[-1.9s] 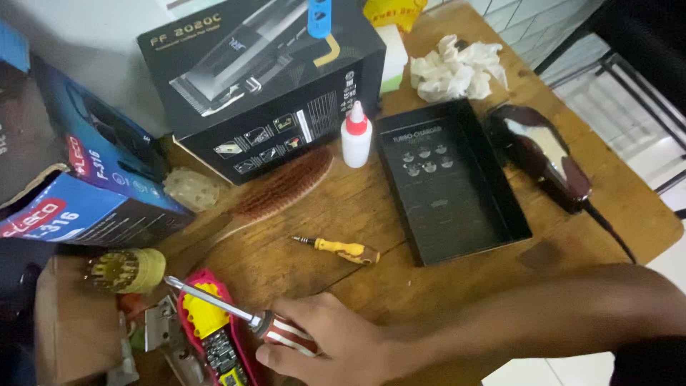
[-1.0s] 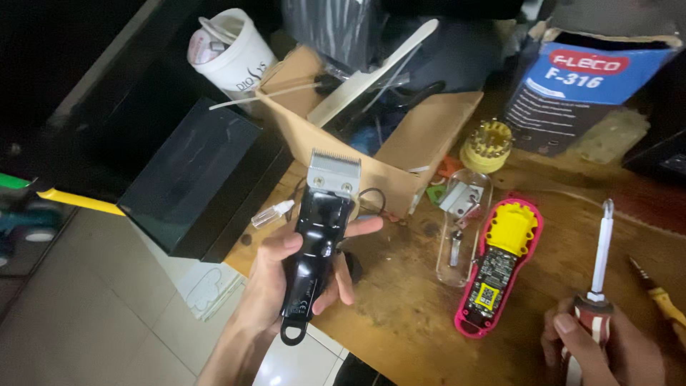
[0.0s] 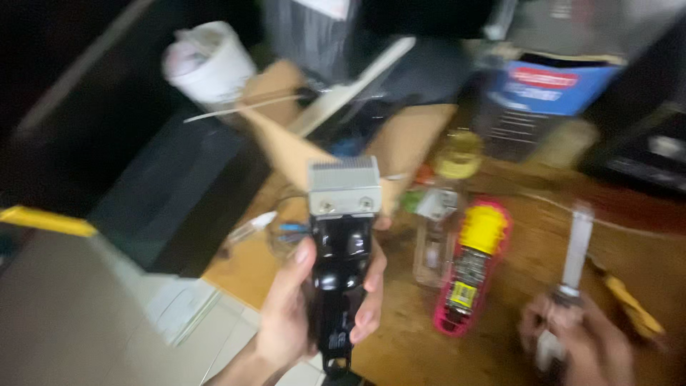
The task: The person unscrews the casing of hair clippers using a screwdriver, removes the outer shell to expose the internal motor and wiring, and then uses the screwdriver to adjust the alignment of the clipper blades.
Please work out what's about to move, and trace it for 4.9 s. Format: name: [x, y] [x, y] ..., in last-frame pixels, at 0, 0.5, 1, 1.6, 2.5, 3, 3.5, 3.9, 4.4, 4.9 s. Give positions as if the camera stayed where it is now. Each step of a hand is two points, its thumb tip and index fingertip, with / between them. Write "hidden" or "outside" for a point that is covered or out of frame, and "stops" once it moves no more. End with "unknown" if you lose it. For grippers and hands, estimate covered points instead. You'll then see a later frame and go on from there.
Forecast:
maroon and black cordless hair clipper: [341, 263] [525, 284] [575, 309] [601, 260] [529, 287] [526, 279] [523, 283] [543, 306] stops
screwdriver with stars-and-stripes handle: [565, 300] [584, 340] [658, 360] [636, 349] [636, 349] [665, 338] [667, 344] stops
small yellow screwdriver: [630, 305] [630, 305] [630, 305] outside [579, 345] [643, 333] outside outside [591, 385] [591, 383]
left hand: [294, 238]/[379, 218] [518, 265]/[529, 259] [617, 350]/[587, 274] [610, 305]/[605, 197] [509, 308]/[536, 225] [516, 296]/[525, 214] [508, 309]/[532, 221] [514, 339]/[570, 258] [509, 343]/[567, 262] [517, 342]/[567, 254]
right hand: [555, 318]/[542, 303] [547, 345]/[586, 347] [602, 330]/[644, 333] outside [538, 376]/[576, 338] [623, 350]/[658, 356] outside/[622, 375] outside/[585, 369] [588, 377]/[583, 363] [591, 375]/[585, 363]

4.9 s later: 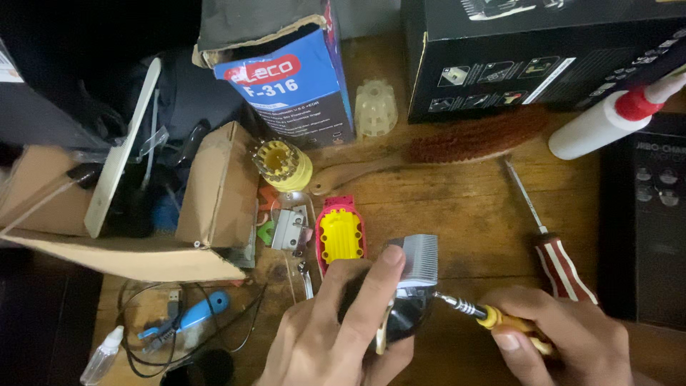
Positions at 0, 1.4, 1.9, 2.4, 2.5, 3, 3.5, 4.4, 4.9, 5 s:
maroon and black cordless hair clipper: [401, 300] [406, 316] stops
small yellow screwdriver: [506, 323] [509, 329] [507, 327] [518, 333] [518, 329] [515, 340] [509, 325] [510, 334] [504, 323] [503, 323]
left hand: [405, 345]/[391, 244] [420, 343]/[408, 281] [410, 336]/[410, 276] [415, 340]/[412, 273] [409, 331]/[410, 266] [403, 337]/[405, 270] [408, 335]/[405, 269] [411, 343]/[402, 278] [415, 349]/[409, 279] [413, 345]/[409, 275]
right hand: [500, 319]/[495, 303] [490, 331]/[514, 310] [493, 329]/[502, 313] [494, 335]/[529, 306] [505, 332]/[517, 304] [493, 341]/[519, 316] [500, 323]/[514, 307] [489, 338]/[504, 304] [479, 336]/[486, 298] [479, 336]/[484, 303]

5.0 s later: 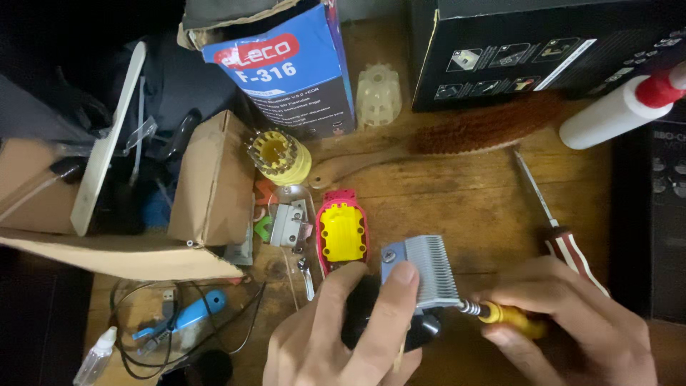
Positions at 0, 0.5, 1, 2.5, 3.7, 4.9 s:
maroon and black cordless hair clipper: [412, 307] [412, 301] [403, 288] [379, 282] [390, 291] [232, 250]
small yellow screwdriver: [510, 316] [510, 315] [510, 310] hidden hidden [436, 340]
left hand: [416, 340]/[413, 269] [412, 344]/[417, 263] [403, 335]/[400, 248] [386, 312]/[366, 215] [394, 319]/[379, 220] [238, 258]/[178, 172]
right hand: [485, 330]/[491, 296] [478, 323]/[498, 293] [485, 320]/[503, 289] [518, 291]/[465, 236] [485, 270]/[494, 250] [456, 360]/[423, 318]

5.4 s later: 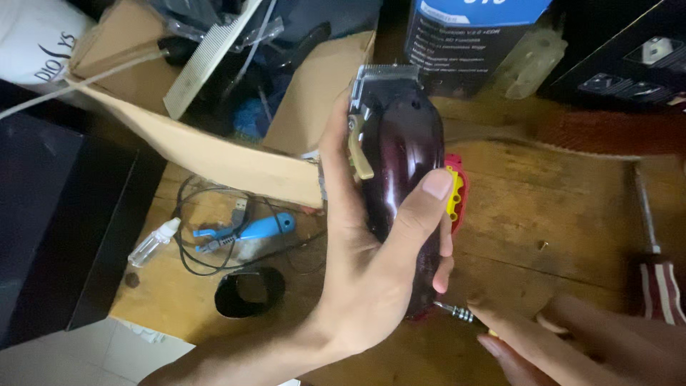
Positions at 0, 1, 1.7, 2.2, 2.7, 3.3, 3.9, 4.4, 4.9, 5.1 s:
maroon and black cordless hair clipper: [399, 177] [487, 144] hidden hidden hidden hidden hidden hidden hidden hidden
small yellow screwdriver: [495, 331] [580, 321] hidden outside outside outside outside outside outside outside
left hand: [435, 191]/[348, 99] [561, 180]/[412, 41] unknown
right hand: [512, 360]/[483, 314] [547, 332]/[555, 291] unknown

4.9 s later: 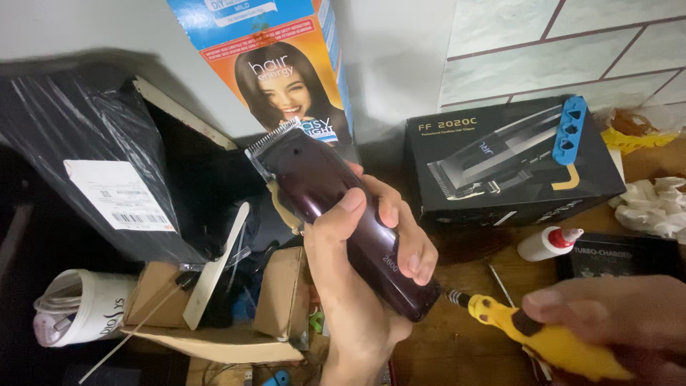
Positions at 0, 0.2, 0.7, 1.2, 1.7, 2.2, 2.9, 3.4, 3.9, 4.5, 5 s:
maroon and black cordless hair clipper: [343, 217] [348, 216] [355, 218] [362, 218] [367, 219] [372, 221] [384, 230] [385, 234] [386, 232] [395, 235] [405, 236]
small yellow screwdriver: [531, 330] [536, 325] [543, 323] [551, 322] [559, 317] [577, 306] [573, 316] [584, 302] [576, 313] [590, 294] [601, 301]
left hand: [344, 202]/[355, 168] [350, 200]/[363, 167] [352, 194]/[373, 168] [361, 193]/[375, 168] [366, 193]/[379, 168] [369, 196]/[382, 172] [380, 197]/[389, 175] [379, 197]/[388, 179] [378, 196]/[384, 179] [385, 197]/[394, 182] [394, 199]/[404, 183]

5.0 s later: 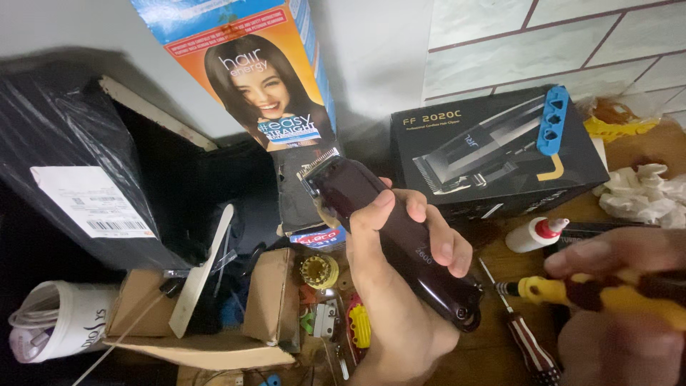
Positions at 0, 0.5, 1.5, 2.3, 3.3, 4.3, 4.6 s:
maroon and black cordless hair clipper: [390, 236] [388, 236] [390, 238] [390, 239] [407, 236] [413, 241] [407, 240]
small yellow screwdriver: [584, 293] [600, 294] [577, 314] [577, 324] [574, 307] [581, 300] [564, 299]
left hand: [378, 199]/[387, 182] [374, 197]/[385, 183] [377, 195]/[392, 202] [380, 192]/[409, 216] [401, 199]/[416, 207] stops
right hand: [623, 287]/[620, 246] outside/[655, 235] [599, 294]/[604, 242] [571, 306]/[600, 247] [599, 279]/[553, 242] [563, 268]/[609, 243] [596, 288]/[599, 251]

